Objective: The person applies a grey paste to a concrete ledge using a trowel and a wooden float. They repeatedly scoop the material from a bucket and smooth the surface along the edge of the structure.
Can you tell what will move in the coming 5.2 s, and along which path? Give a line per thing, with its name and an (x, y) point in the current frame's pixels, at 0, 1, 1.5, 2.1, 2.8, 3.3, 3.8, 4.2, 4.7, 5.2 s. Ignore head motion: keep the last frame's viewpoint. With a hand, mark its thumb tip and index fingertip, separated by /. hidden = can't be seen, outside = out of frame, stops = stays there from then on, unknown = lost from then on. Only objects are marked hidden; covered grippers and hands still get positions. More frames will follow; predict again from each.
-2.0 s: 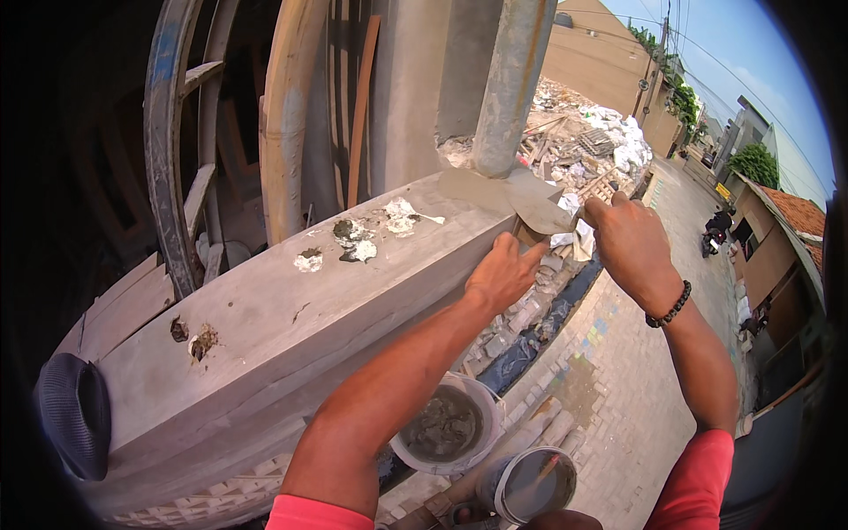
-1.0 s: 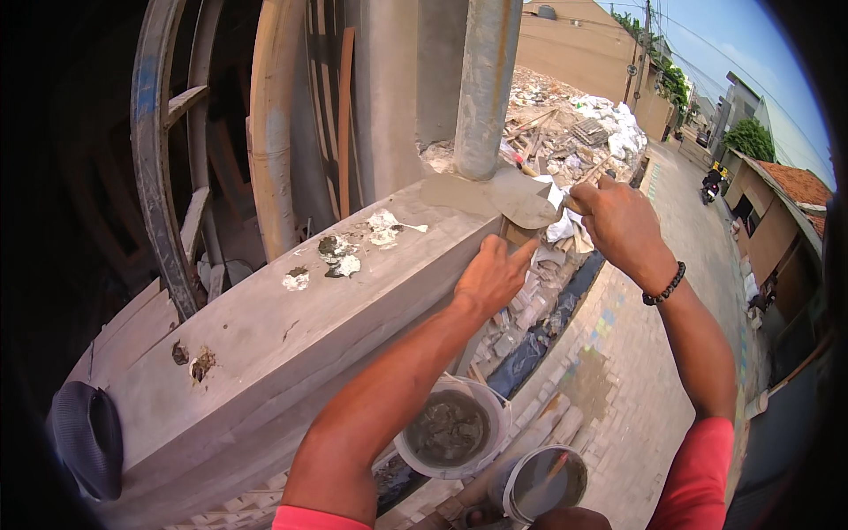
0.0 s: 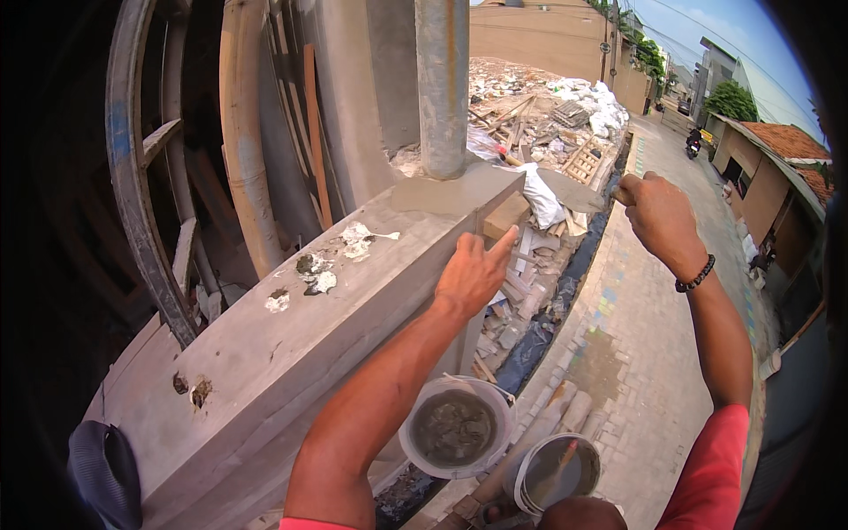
steel trowel with wooden handle: (583, 197) (453, 202) (508, 184) (478, 212) (536, 202) (551, 197) (507, 199) (525, 190) (563, 188) (572, 225)
right hand: (634, 204)/(630, 195) (507, 192)/(499, 183) (572, 182)/(560, 159) (540, 209)/(530, 199) (588, 204)/(583, 197) (610, 203)/(604, 195) (561, 196)/(554, 185) (574, 188)/(570, 181) (603, 186)/(601, 185) (613, 243)/(612, 218)

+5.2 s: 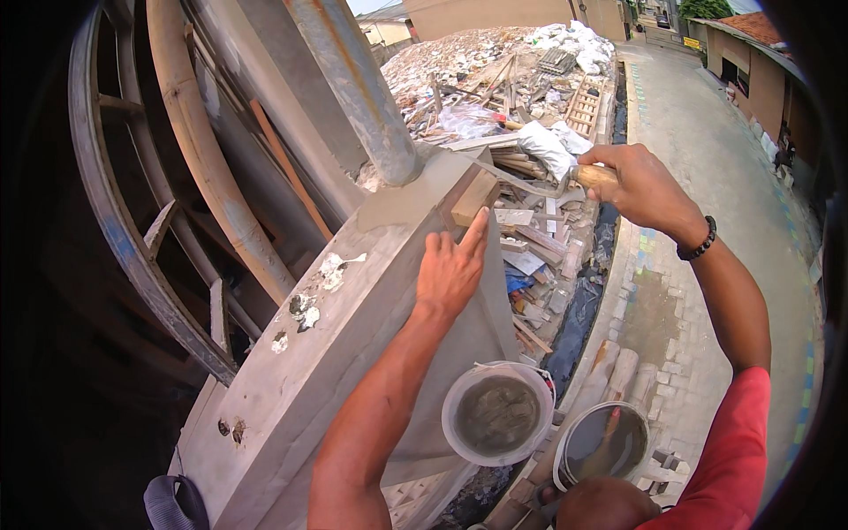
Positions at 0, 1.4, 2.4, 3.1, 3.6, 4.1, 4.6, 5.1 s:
steel trowel with wooden handle: (543, 188) (445, 177) (419, 217) (402, 218) (447, 188) (473, 183) (511, 155) (580, 199)
left hand: (462, 257)/(478, 224) (471, 256)/(481, 229) (486, 249)/(491, 221) (480, 252)/(487, 228) (476, 253)/(483, 230) (471, 254)/(482, 229) (462, 256)/(476, 227) (460, 256)/(476, 225)
right hand: (594, 194)/(586, 167) (501, 152)/(490, 144) (477, 190)/(461, 177) (458, 188)/(439, 176) (509, 160)/(495, 152) (521, 164)/(513, 155) (557, 142)/(551, 138) (636, 212)/(631, 189)

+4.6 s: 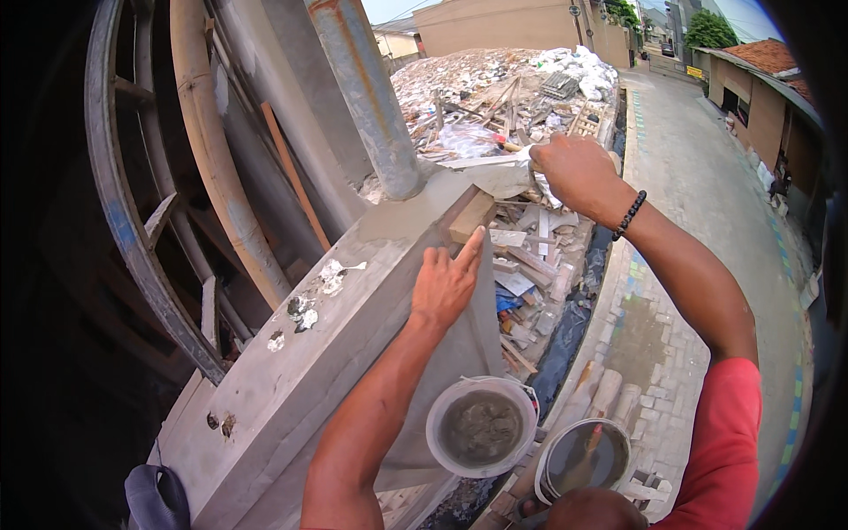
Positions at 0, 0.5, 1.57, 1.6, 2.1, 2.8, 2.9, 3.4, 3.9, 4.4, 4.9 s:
steel trowel with wooden handle: (510, 178) (575, 222) (513, 421) (513, 422) (514, 417) (507, 427) (508, 430) (496, 437) (494, 440) (503, 431) (505, 431)
left hand: (457, 271)/(472, 244) (455, 271)/(472, 242) (446, 272)/(464, 244) (446, 272)/(465, 244) (437, 269)/(465, 239) (440, 271)/(462, 244) (440, 273)/(463, 244) (440, 276)/(466, 243) (446, 276)/(465, 244) stops
right hand: (555, 168)/(549, 164) (626, 237)/(622, 215) (537, 404)/(534, 401) (537, 405)/(534, 402) (525, 397)/(522, 396) (511, 410)/(507, 409) (509, 415)/(505, 413) (510, 422)/(504, 421) (504, 431)/(499, 429) (502, 414)/(493, 411) (489, 224)/(497, 234)

